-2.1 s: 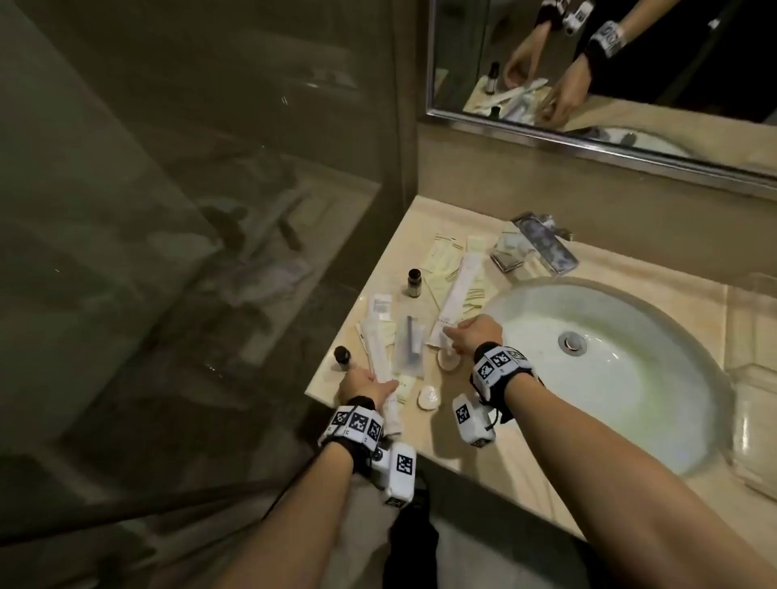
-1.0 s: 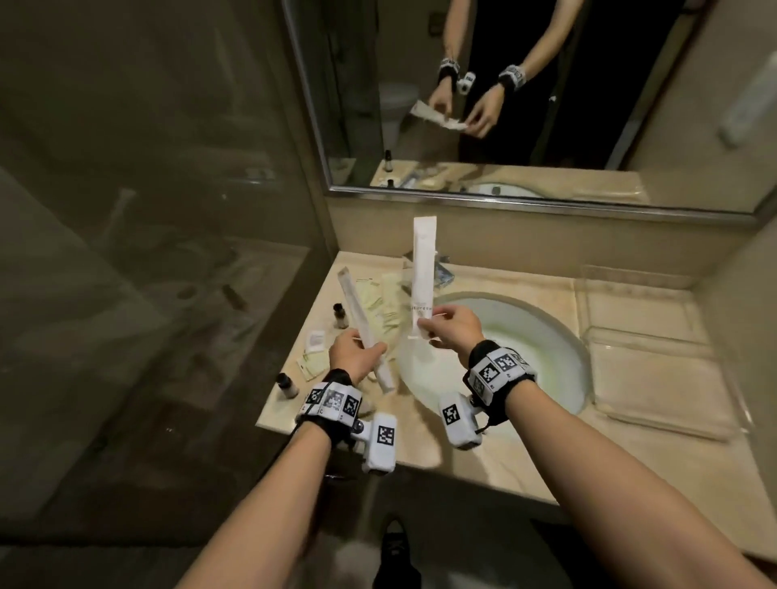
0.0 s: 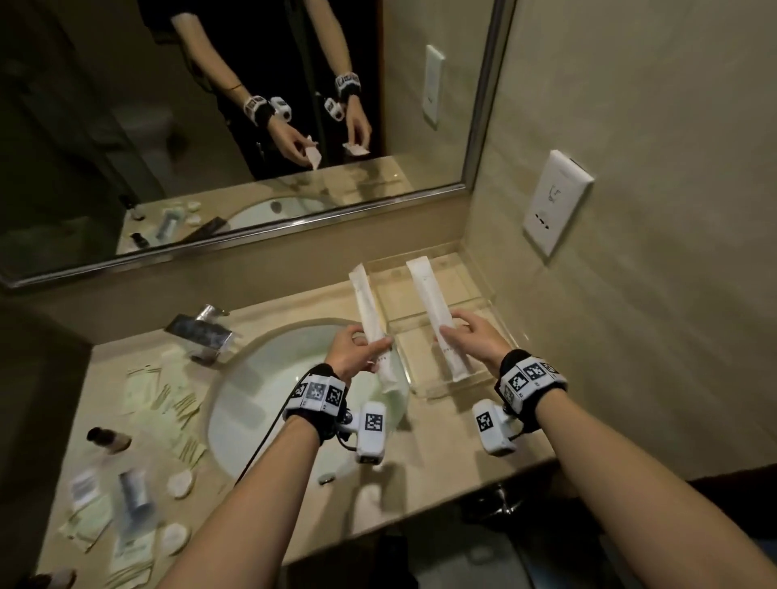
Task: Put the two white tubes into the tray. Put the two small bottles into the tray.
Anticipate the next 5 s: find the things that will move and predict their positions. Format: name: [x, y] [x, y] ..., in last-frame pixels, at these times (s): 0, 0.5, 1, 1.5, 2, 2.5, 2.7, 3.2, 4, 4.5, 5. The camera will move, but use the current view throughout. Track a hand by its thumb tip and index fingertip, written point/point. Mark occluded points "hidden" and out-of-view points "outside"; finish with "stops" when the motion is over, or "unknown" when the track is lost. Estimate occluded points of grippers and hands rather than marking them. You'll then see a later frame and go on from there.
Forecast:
long white wrapped tube: [437, 316] [439, 351] [444, 367] [452, 360] hidden hidden hidden hidden hidden hidden hidden
long white wrapped tube: [371, 325] [370, 313] [395, 315] [426, 312] [453, 355] [456, 356] [456, 356] [464, 350] stops
small dark bottle with white label: [55, 579] [55, 579] [55, 579] [55, 579] [55, 579] [55, 579] [55, 579] [55, 579] [55, 579] [55, 579] outside
left hand: [392, 341]/[375, 334] [382, 325]/[371, 327] [391, 320]/[390, 328] [421, 314]/[410, 316] [420, 366]/[418, 362] [423, 369]/[425, 359] [421, 367]/[425, 359] [396, 350]/[392, 348] [168, 508]/[167, 505] [33, 582]/outside [47, 585]/[37, 574]
right hand: [441, 332]/[441, 320] [470, 341]/[457, 343] [459, 361]/[452, 357] [449, 332]/[446, 327] [488, 357]/[485, 350] [488, 344]/[473, 345] [491, 345]/[477, 346] [429, 317]/[425, 320] [206, 441]/[209, 443] [103, 463]/[106, 451] [110, 466]/[122, 429]

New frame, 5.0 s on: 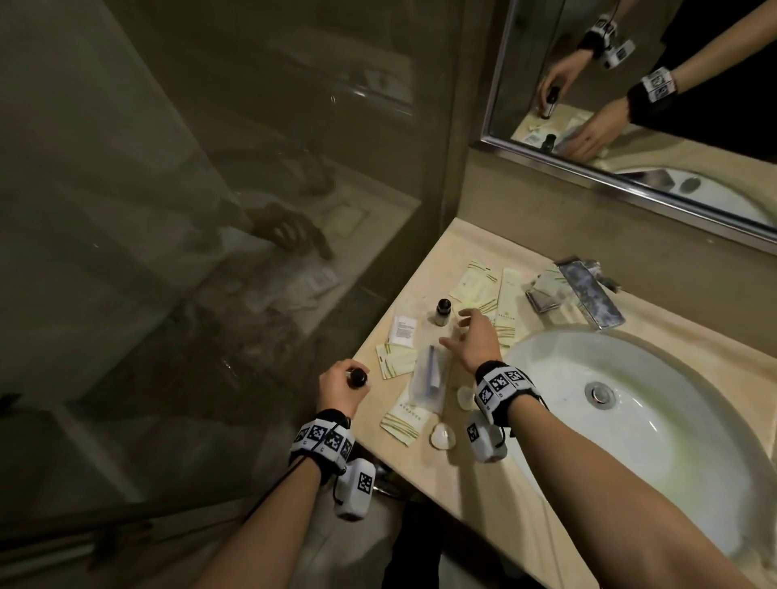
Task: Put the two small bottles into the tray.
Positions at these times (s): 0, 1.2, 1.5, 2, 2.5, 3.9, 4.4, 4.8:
small dark bottle with white label: [356, 379] outside outside outside outside hidden outside outside
small dark bottle with white label: [442, 312] outside outside outside outside outside stops
left hand: [369, 389]/[368, 375] outside outside outside outside outside [773, 455]/[767, 449] [571, 396]/[570, 393]
right hand: [440, 340]/[459, 316] outside outside outside outside outside outside [640, 405]/[632, 403]

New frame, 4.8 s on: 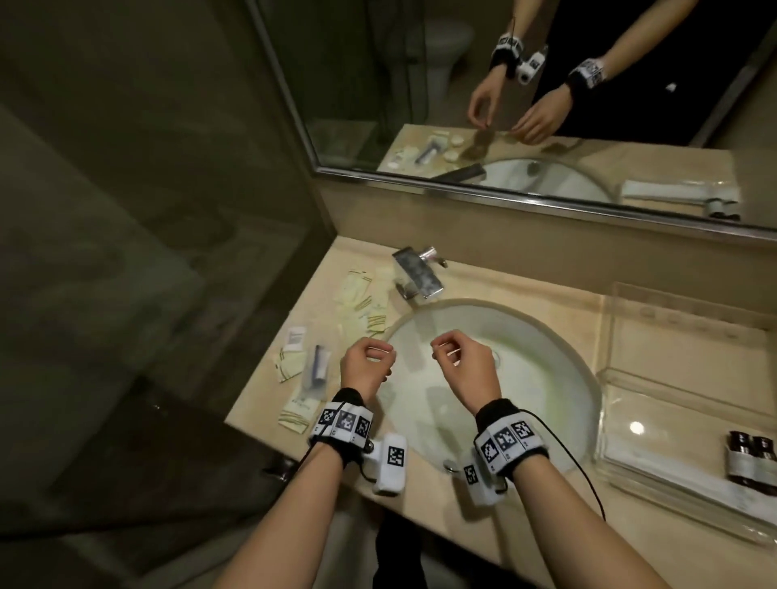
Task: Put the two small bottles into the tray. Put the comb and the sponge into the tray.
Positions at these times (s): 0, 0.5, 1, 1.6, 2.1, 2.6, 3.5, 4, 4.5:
comb in translucent wrapper: [317, 368] [317, 368] [310, 339] [335, 274] [381, 276] [424, 289] [686, 377] [658, 431] [670, 434]
small white sponge packet: [295, 338] [295, 338] [295, 338] [295, 338] [302, 329] [297, 315] [554, 325] [583, 363] [591, 369]
left hand: [393, 354]/[391, 351] [319, 373]/[298, 365] [303, 346]/[297, 342] [309, 327]/[292, 315] [315, 333]/[292, 319] [306, 327]/[290, 326] [566, 320]/[551, 313] [596, 357]/[578, 353] [602, 366]/[591, 358]
right hand: [440, 348]/[435, 348] [340, 346]/[340, 346] [324, 337]/[333, 339] [331, 280]/[328, 283] [381, 268]/[372, 274] [422, 276]/[391, 284] [716, 381]/[710, 369] [676, 431]/[662, 414] [673, 447]/[678, 421]

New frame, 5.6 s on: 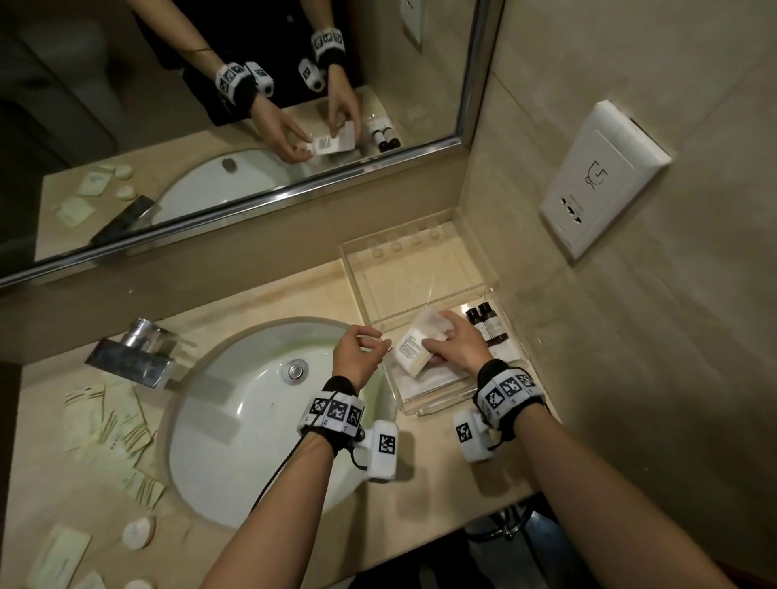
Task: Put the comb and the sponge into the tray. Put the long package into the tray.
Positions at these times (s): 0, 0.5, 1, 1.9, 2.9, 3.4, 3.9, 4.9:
comb in translucent wrapper: hidden [438, 345] [456, 341] [448, 346] stops
small white sponge packet: [420, 342] [411, 349] [428, 351] [421, 354] [408, 358] stops
long pale yellow package: [126, 417] [126, 417] [126, 417] [126, 417] [126, 417] [126, 417] [126, 417] [97, 404]
long pale yellow package: [124, 476] [124, 476] [124, 476] [124, 476] [124, 476] [124, 476] [124, 476] [80, 474]
left hand: [390, 341]/[379, 336] [406, 355]/[404, 340] [410, 367]/[420, 339] [416, 378]/[413, 343] [329, 378]/[330, 370] [144, 499]/[149, 492] [87, 518]/[75, 518] [87, 474]/[85, 481]
right hand: [425, 347]/[434, 318] [432, 345]/[448, 340] [461, 347]/[464, 338] [453, 355]/[452, 333] [378, 340]/[377, 331] [200, 445]/[197, 443] [120, 469]/[134, 456] [116, 421]/[129, 412]

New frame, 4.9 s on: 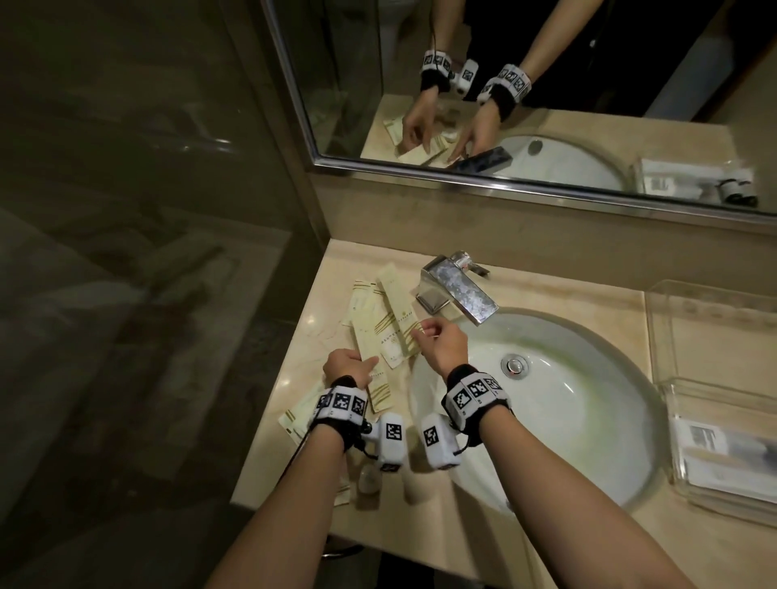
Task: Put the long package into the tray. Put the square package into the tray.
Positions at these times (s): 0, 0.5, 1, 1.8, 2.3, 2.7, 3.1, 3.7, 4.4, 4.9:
long pale yellow package: [399, 306] [509, 276] [751, 387] [742, 419] [775, 410] hidden hidden hidden hidden hidden
long pale yellow package: [369, 355] [455, 315] [664, 367] [661, 390] [708, 396] [774, 419] [748, 418] [727, 417] [715, 411] [715, 411]
left hand: [378, 359]/[369, 362] [460, 320]/[451, 315] [680, 373]/[658, 356] [679, 394]/[665, 384] [725, 400]/[701, 394] [722, 410]/[708, 403] [719, 430]/[718, 421] [702, 435]/[702, 418] [676, 395]/[681, 393] [432, 400]/[443, 396]
right hand: [414, 330]/[421, 328] [536, 317]/[536, 311] outside outside outside outside outside outside outside/[771, 388] [507, 364]/[505, 365]

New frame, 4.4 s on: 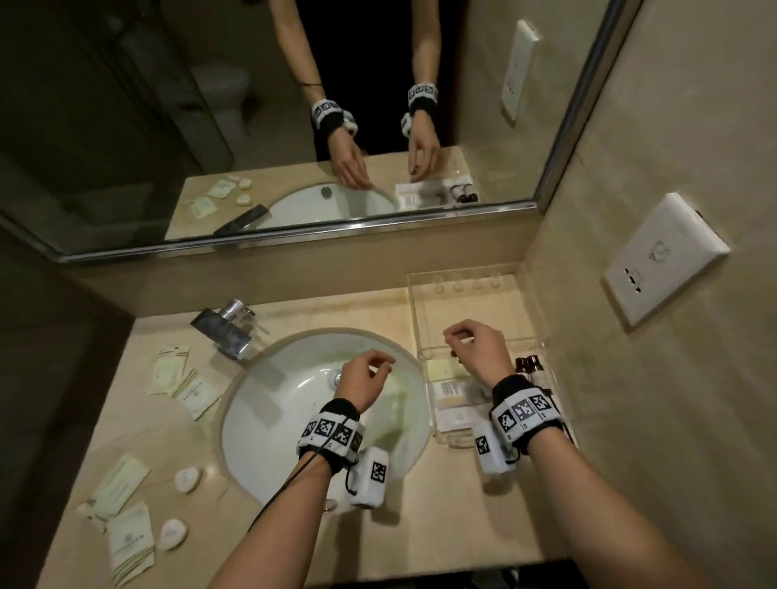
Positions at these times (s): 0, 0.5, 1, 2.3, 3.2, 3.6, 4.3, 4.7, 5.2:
square pale yellow package: [195, 393] [195, 393] [197, 393] [353, 317] [457, 369] [456, 369] hidden hidden hidden
square pale yellow package: [120, 486] [120, 486] [121, 476] [287, 366] [388, 373] [397, 364] [464, 369] stops
left hand: [387, 364]/[395, 361] [183, 434]/[195, 427] [114, 490]/[100, 473] [294, 354]/[281, 346] [397, 372]/[397, 366] [402, 372]/[400, 362] [426, 360]/[427, 355] [432, 375]/[445, 370] [427, 371]/[439, 366]
right hand: [451, 337]/[448, 337] [241, 381]/[244, 383] [185, 414]/[207, 389] [355, 329]/[362, 319] [476, 372]/[483, 370] [472, 372]/[488, 364] [484, 362]/[492, 360] [469, 368]/[482, 363] [483, 362]/[493, 359]

